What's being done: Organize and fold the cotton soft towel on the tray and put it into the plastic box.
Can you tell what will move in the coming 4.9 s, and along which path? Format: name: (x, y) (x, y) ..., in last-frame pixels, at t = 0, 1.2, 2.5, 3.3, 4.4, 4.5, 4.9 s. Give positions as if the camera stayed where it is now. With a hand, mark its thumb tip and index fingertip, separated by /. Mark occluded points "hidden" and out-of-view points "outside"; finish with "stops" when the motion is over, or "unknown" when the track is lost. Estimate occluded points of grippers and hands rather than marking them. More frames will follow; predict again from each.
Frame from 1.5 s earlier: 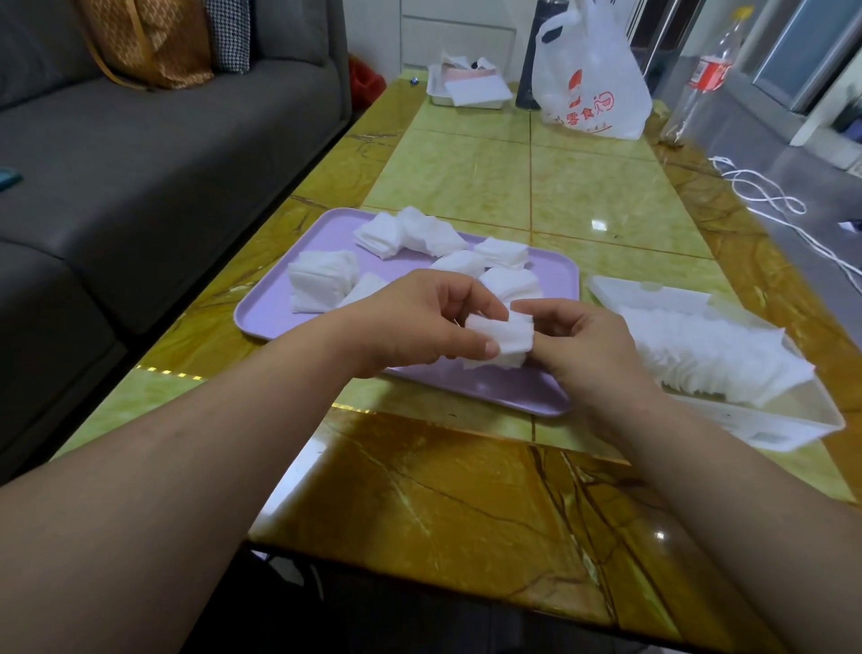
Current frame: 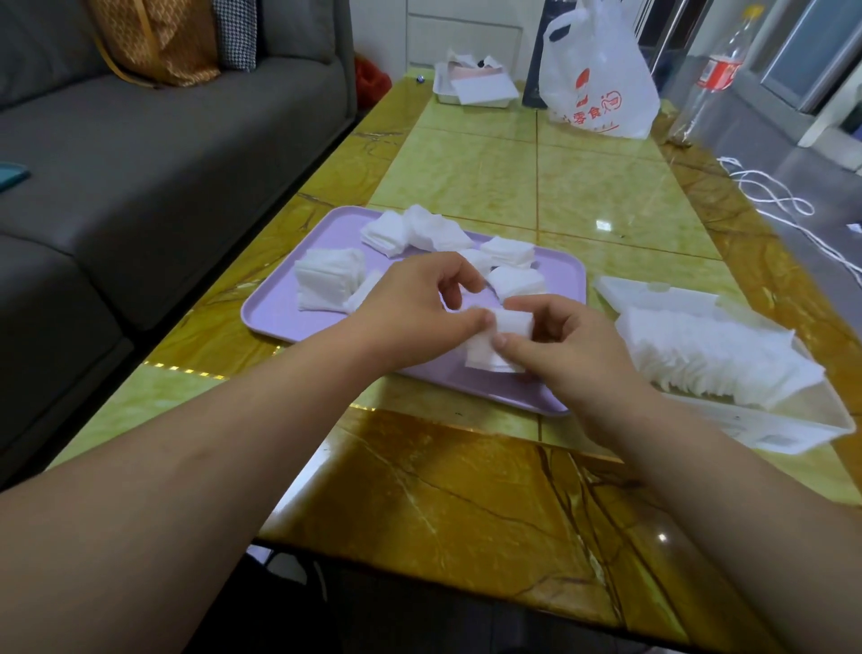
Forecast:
small stack of folded white cotton towels: (498, 340) (514, 334) (494, 332) (493, 332) (518, 323) (525, 322) (494, 330)
folded white cotton towel: (364, 290) (454, 339) (487, 319) hidden hidden hidden hidden
left hand: (485, 311)/(475, 290) (455, 343)/(444, 324) (487, 329)/(468, 305) (492, 359)/(485, 339) (443, 303)/(442, 295) (464, 313)/(469, 298) (471, 337)/(460, 327)
right hand: (494, 339)/(506, 309) (515, 333)/(523, 301) (496, 348)/(500, 309) (500, 329)/(485, 292) (516, 330)/(528, 294) (516, 335)/(528, 296) (500, 342)/(509, 311)

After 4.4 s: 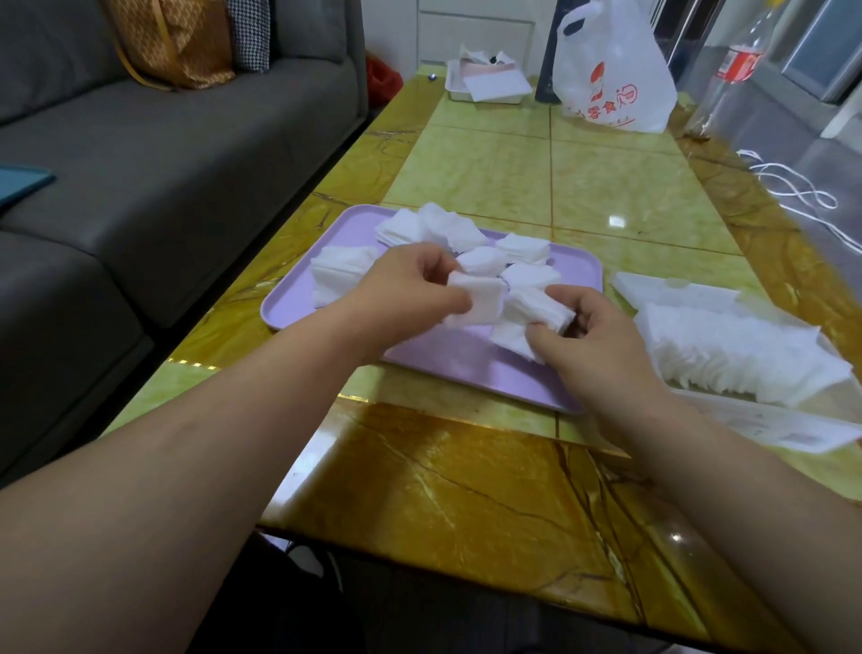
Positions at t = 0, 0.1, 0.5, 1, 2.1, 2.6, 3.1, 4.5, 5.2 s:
small stack of folded white cotton towels: (535, 320) (542, 319) (511, 326) (513, 329) (621, 288) (719, 356) hidden hidden hidden
thick pile of white cotton towels: (339, 272) (339, 272) (339, 272) (339, 272) (339, 272) (339, 272) (339, 272) (339, 272) (453, 296)
left hand: (460, 300)/(459, 292) (482, 310)/(486, 294) (488, 333)/(477, 324) (501, 341)/(483, 300) (607, 307)/(600, 298) (686, 343)/(687, 323) (678, 349)/(687, 326) (448, 287)/(445, 262) (443, 326)/(463, 257)
right hand: (533, 327)/(545, 291) (532, 331)/(545, 293) (517, 339)/(525, 307) (520, 354)/(517, 304) (626, 302)/(609, 293) (724, 344)/(767, 367) (678, 339)/(758, 383) (533, 333)/(540, 295) (486, 313)/(512, 311)

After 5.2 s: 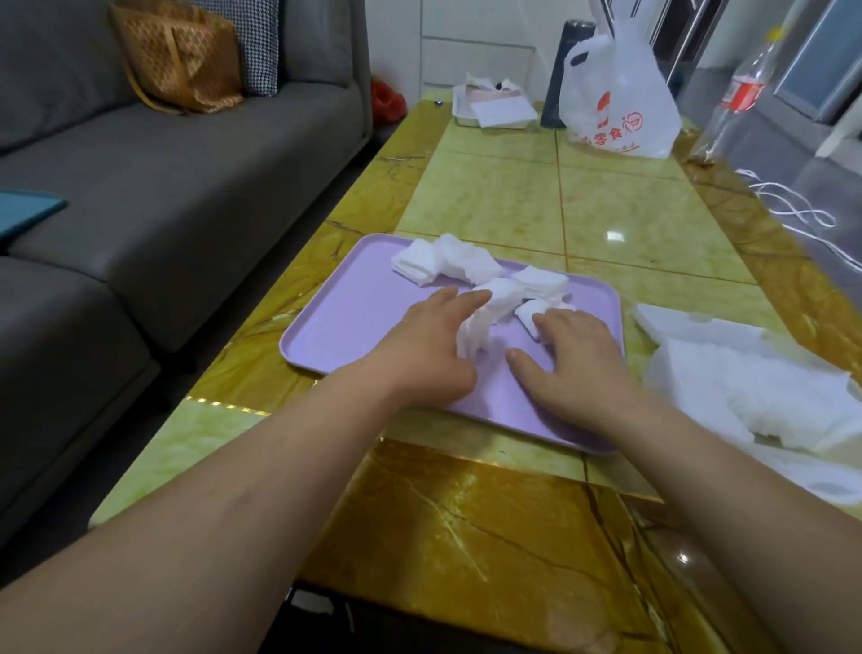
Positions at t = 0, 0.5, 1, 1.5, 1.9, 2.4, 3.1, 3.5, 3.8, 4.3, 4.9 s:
thick pile of white cotton towels: (473, 330) (459, 339) (463, 365) (479, 356) (490, 373) hidden hidden hidden hidden hidden hidden
small stack of folded white cotton towels: (536, 317) (527, 307) (497, 325) (529, 376) (516, 373) (529, 352) (579, 340) (553, 348) (551, 347) (555, 346) (546, 344)
folded white cotton towel: (541, 282) (525, 284) (511, 301) (544, 323) stops
left hand: (466, 364)/(483, 291) (469, 285)/(443, 248) (483, 311)/(466, 310) (485, 369)/(483, 334) (490, 389)/(505, 355) (506, 340)/(511, 346) (517, 371)/(537, 372) (532, 337)/(543, 323) (536, 337)/(538, 331) (540, 333)/(538, 330) (517, 318)/(525, 327)
right hand: (508, 350)/(531, 344) (500, 304)/(522, 267) (502, 326)/(496, 310) (552, 399)/(534, 358) (510, 398)/(515, 365) (523, 380)/(529, 353) (588, 340)/(589, 347) (576, 346)/(550, 341) (576, 343)/(544, 344) (561, 367)/(543, 340) (571, 377)/(544, 331)

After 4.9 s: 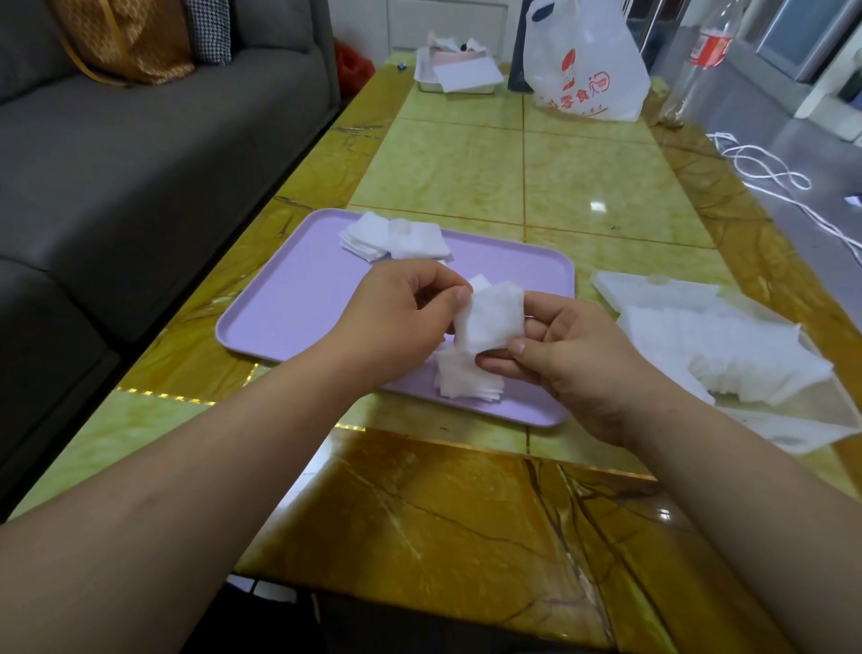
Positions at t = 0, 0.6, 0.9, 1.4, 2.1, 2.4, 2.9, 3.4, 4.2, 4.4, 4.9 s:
small stack of folded white cotton towels: (490, 317) (509, 314) (506, 311) (499, 310) (507, 314) (516, 325) (537, 317) (495, 336) (490, 334) (491, 329) (487, 339)
folded white cotton towel: (469, 376) (469, 376) (469, 376) (469, 376) (469, 376) (469, 376) (485, 378) (484, 331) hidden hidden hidden
left hand: (456, 291)/(465, 299) (483, 332)/(487, 332) (473, 322)/(480, 324) (468, 297)/(476, 296) (490, 322)/(499, 323) (470, 339)/(501, 321) (478, 378)/(469, 362) (478, 335)/(484, 313) (480, 305)/(488, 303) (468, 299)/(477, 300) (476, 321)/(483, 322)
right hand: (513, 350)/(486, 303) (535, 365)/(492, 314) (509, 339)/(491, 310) (508, 325)/(490, 333) (521, 310)/(491, 319) (518, 323)/(507, 323) (541, 315)/(537, 313) (513, 335)/(483, 329) (502, 366)/(480, 331) (505, 365)/(483, 327) (497, 376)/(479, 342)

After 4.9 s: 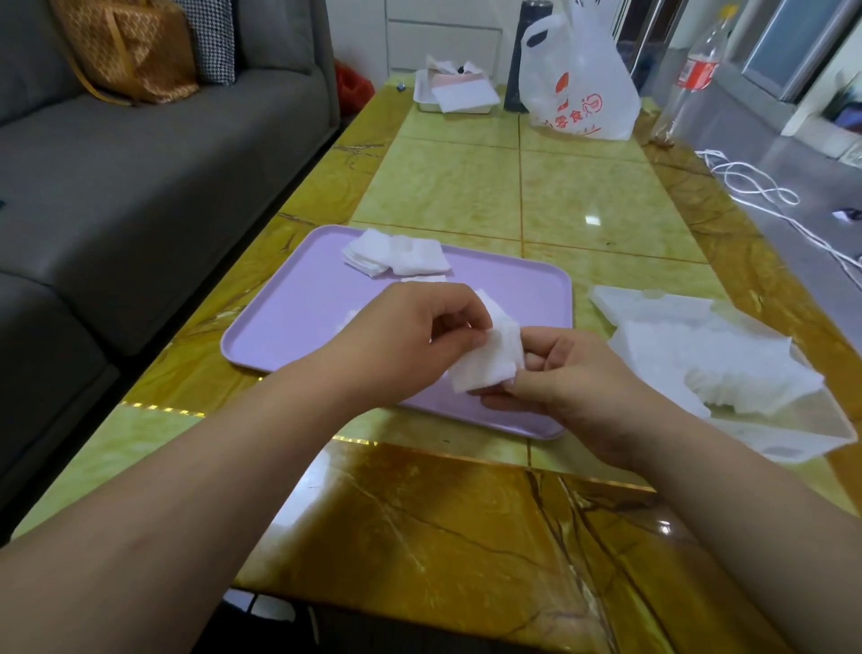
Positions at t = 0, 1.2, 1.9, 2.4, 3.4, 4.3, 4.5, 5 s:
small stack of folded white cotton towels: (489, 353) (541, 318) (535, 324) (494, 338) (533, 330) (508, 330) (504, 334) (539, 324)
folded white cotton towel: hidden (489, 363) (467, 333) (487, 332) hidden hidden hidden hidden
left hand: (478, 336)/(485, 336) (476, 341)/(446, 362) (458, 330)/(457, 324) (483, 337)/(477, 324) (471, 375)/(465, 345) (493, 330)/(480, 326) (492, 334)/(475, 332) (477, 370)/(465, 323)
right hand: (499, 389)/(480, 355) (553, 325)/(549, 312) (542, 329)/(534, 318) (502, 342)/(486, 329) (530, 329)/(538, 322) (499, 342)/(494, 320) (507, 336)/(493, 323) (530, 320)/(540, 316)

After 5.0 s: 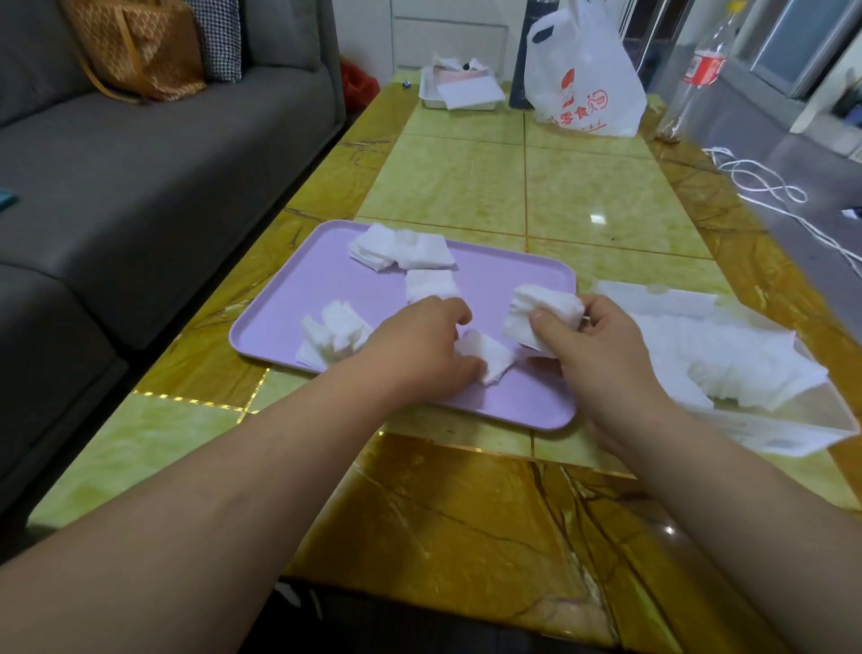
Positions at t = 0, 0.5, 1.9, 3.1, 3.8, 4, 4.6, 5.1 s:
small stack of folded white cotton towels: (543, 317) (547, 319) (504, 332) (555, 311) (750, 375) (720, 363) hidden hidden
left hand: (481, 362)/(469, 316) (479, 339)/(486, 315) (490, 325)/(484, 305) (542, 339)/(539, 336) (691, 383)/(706, 363) (676, 385)/(694, 365) (673, 393)/(688, 375) (518, 342)/(517, 310)
right hand: (534, 313)/(543, 309) (539, 315)/(550, 309) (521, 330)/(501, 327) (555, 327)/(555, 289) (741, 375)/(760, 370) (716, 371)/(733, 349) (701, 367)/(729, 395) (546, 337)/(541, 338)

